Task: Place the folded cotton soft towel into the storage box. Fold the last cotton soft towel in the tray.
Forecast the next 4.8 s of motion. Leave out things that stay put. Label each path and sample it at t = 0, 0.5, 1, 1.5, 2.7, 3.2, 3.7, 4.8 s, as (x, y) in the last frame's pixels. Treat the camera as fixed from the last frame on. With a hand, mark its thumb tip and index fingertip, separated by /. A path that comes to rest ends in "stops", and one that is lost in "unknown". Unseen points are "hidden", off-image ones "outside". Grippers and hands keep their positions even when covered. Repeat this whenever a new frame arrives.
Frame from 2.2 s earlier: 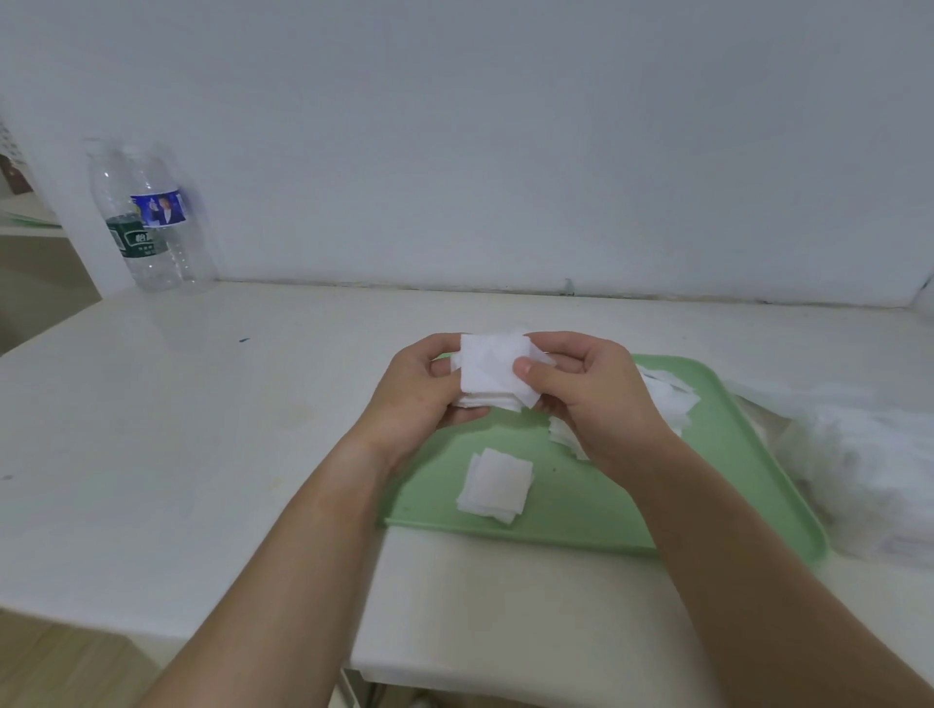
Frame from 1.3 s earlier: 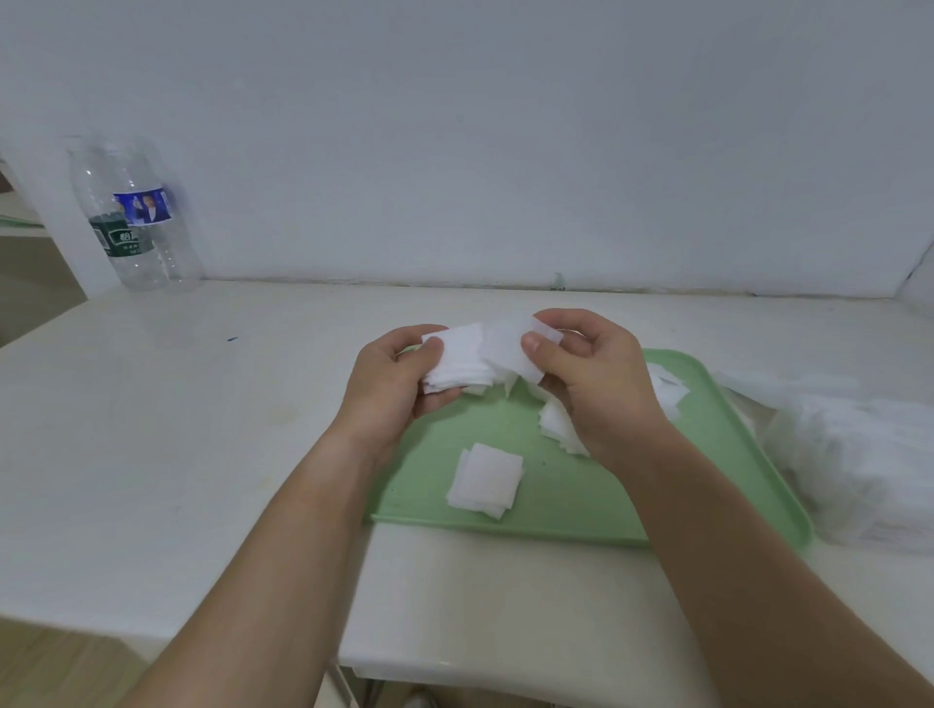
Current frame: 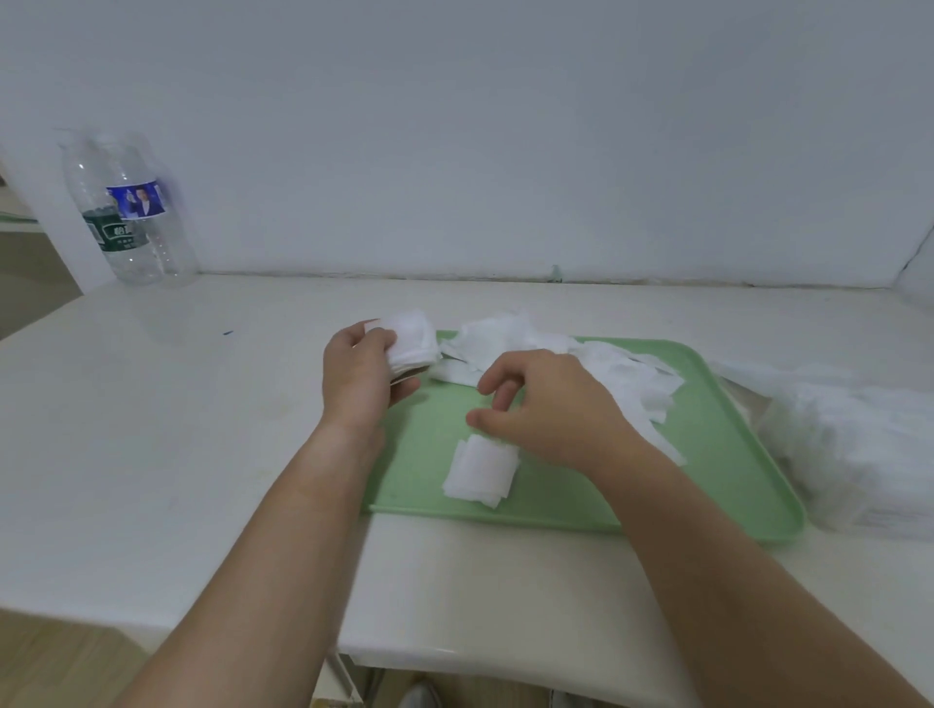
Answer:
stack of white cotton pads: (409, 345) (414, 347) (471, 368) (480, 360) (654, 351) outside outside outside
small stack of white cotton pads: (482, 470) (479, 463) (509, 334) (484, 357) hidden hidden hidden hidden
left hand: (385, 333)/(385, 322) (391, 335)/(392, 327) (462, 358)/(471, 337) (470, 371)/(477, 341) (642, 367)/(607, 331) outside outside outside
right hand: (469, 416)/(482, 397) (474, 458)/(482, 433) (513, 338)/(513, 333) (488, 353)/(494, 360) (649, 337)/(649, 330) outside outside outside

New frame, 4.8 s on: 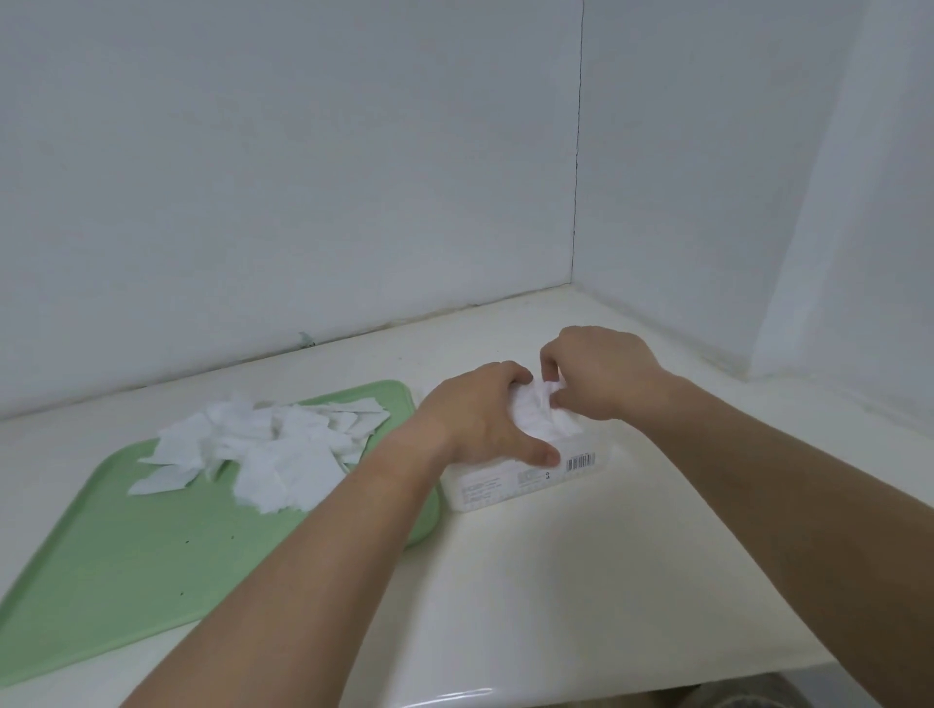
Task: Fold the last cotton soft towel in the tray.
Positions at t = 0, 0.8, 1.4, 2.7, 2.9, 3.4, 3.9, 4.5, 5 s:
stack of white cotton pads: hidden hidden hidden (276, 447) (276, 451) (289, 441) (163, 433) (210, 436) (211, 432)
left hand: (559, 458)/(528, 373) (247, 458)/(267, 446) (245, 409)/(247, 416) (260, 430)/(262, 424) (277, 444)/(276, 430) (258, 432)/(283, 430) (141, 426)/(125, 434) (186, 426)/(173, 430) (193, 427)/(181, 427)
right hand: (548, 389)/(545, 376) (327, 404)/(317, 407) (291, 444)/(303, 414) (300, 407)/(325, 378) (265, 440)/(292, 406) (277, 444)/(306, 413) (287, 448)/(289, 448) (289, 479)/(287, 444) (279, 456)/(277, 447)

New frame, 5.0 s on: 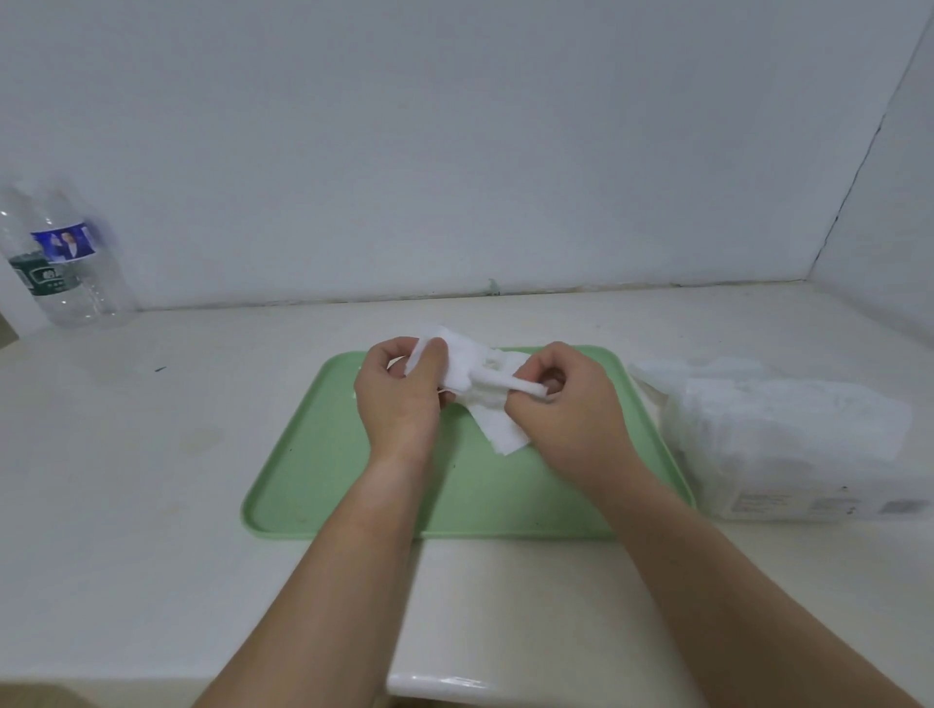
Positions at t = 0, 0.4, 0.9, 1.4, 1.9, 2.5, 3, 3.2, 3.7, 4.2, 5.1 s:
stack of white cotton pads: (451, 359) (455, 364) (513, 364) (510, 370) (435, 358) (436, 358) (489, 375) (507, 380) (517, 391) (484, 373) (519, 394)
left hand: (436, 349)/(426, 347) (469, 356)/(452, 352) (512, 385)/(521, 363) (506, 356)/(516, 371) (431, 349)/(429, 350) (431, 348)/(431, 349) (497, 373)/(496, 377) (504, 390)/(525, 384) (489, 347)/(523, 375) (478, 357)/(496, 369) (517, 378)/(530, 372)
right hand: (519, 400)/(524, 390) (513, 373)/(530, 339) (522, 369)/(547, 350) (516, 373)/(552, 353) (527, 412)/(523, 367) (519, 407)/(511, 388) (512, 375)/(506, 357) (521, 381)/(531, 359) (534, 391)/(538, 374) (564, 356)/(569, 339) (523, 382)/(528, 372)

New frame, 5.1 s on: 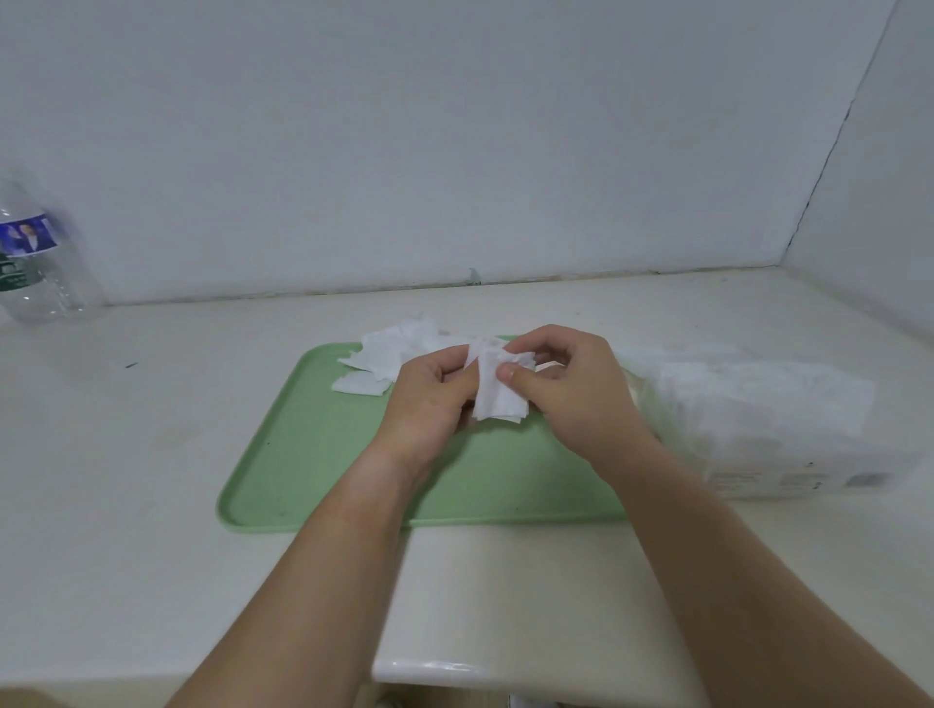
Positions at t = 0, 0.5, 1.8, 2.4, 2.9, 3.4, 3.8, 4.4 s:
stack of white cotton pads: (498, 381) (503, 372) (476, 358) (497, 358) (511, 352) (569, 349) outside (886, 389)
left hand: (496, 365)/(509, 358) (492, 365)/(511, 358) (469, 356)/(481, 343) (485, 367)/(511, 348) (502, 351)/(519, 348) (559, 355)/(552, 344) (811, 378)/(807, 362) (850, 434)/(841, 417)
right hand: (502, 369)/(506, 358) (502, 358)/(534, 320) (513, 363)/(511, 344) (509, 352)/(521, 351) (522, 348)/(535, 325) (581, 347)/(578, 331) outside (904, 387)/(883, 374)

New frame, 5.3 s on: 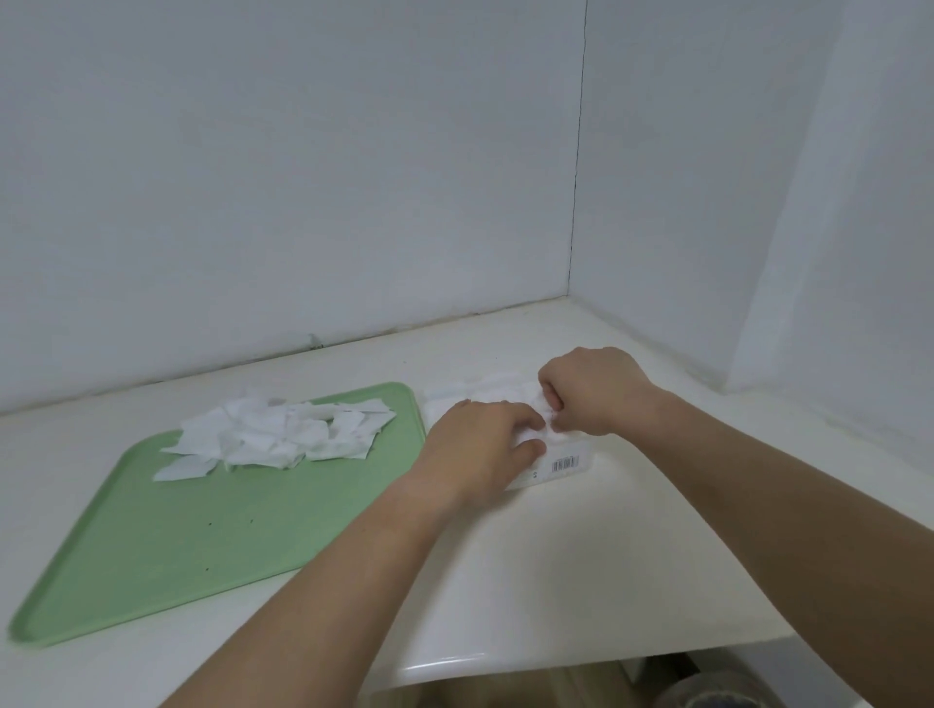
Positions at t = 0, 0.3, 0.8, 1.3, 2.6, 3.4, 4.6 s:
bunch of white cotton pads: hidden hidden hidden (294, 399) (224, 415) (284, 420) (249, 424)
left hand: (538, 434)/(541, 415) (437, 408)/(440, 398) (264, 451)/(269, 438) (266, 404)/(269, 385) (221, 421)/(228, 409) (262, 428)/(276, 418) (243, 421)/(244, 416)
right hand: (553, 417)/(557, 402) (481, 381)/(491, 378) (311, 442)/(332, 400) (309, 386)/(305, 395) (283, 460)/(268, 445) (285, 423)/(291, 428) (329, 386)/(326, 398)

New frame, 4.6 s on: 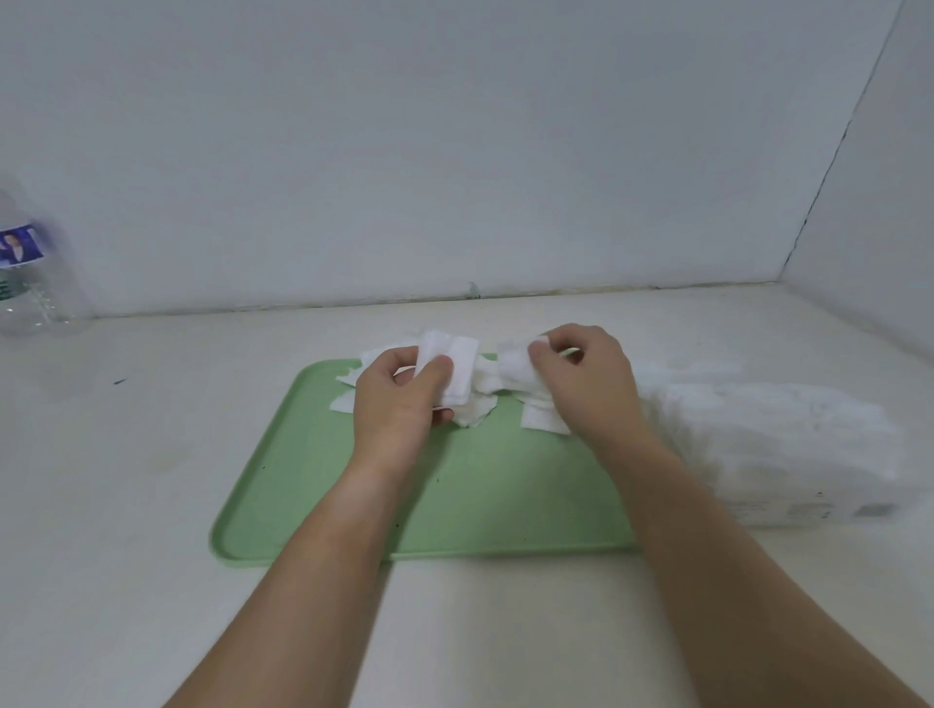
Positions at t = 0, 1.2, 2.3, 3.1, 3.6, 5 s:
bunch of white cotton pads: (447, 368) (480, 382) (456, 377) (449, 377) (497, 402) (449, 374)
white cotton square: hidden hidden (522, 375) (500, 379) (510, 402) hidden
left hand: (442, 364)/(442, 358) (489, 373)/(487, 375) (459, 372)/(465, 368) (462, 369)/(462, 362) (499, 419)/(516, 388) (448, 368)/(460, 369)
right hand: (539, 341)/(534, 355) (508, 358)/(515, 358) (540, 350)/(547, 370) (509, 366)/(518, 349) (510, 393)/(526, 351) (483, 421)/(504, 418)

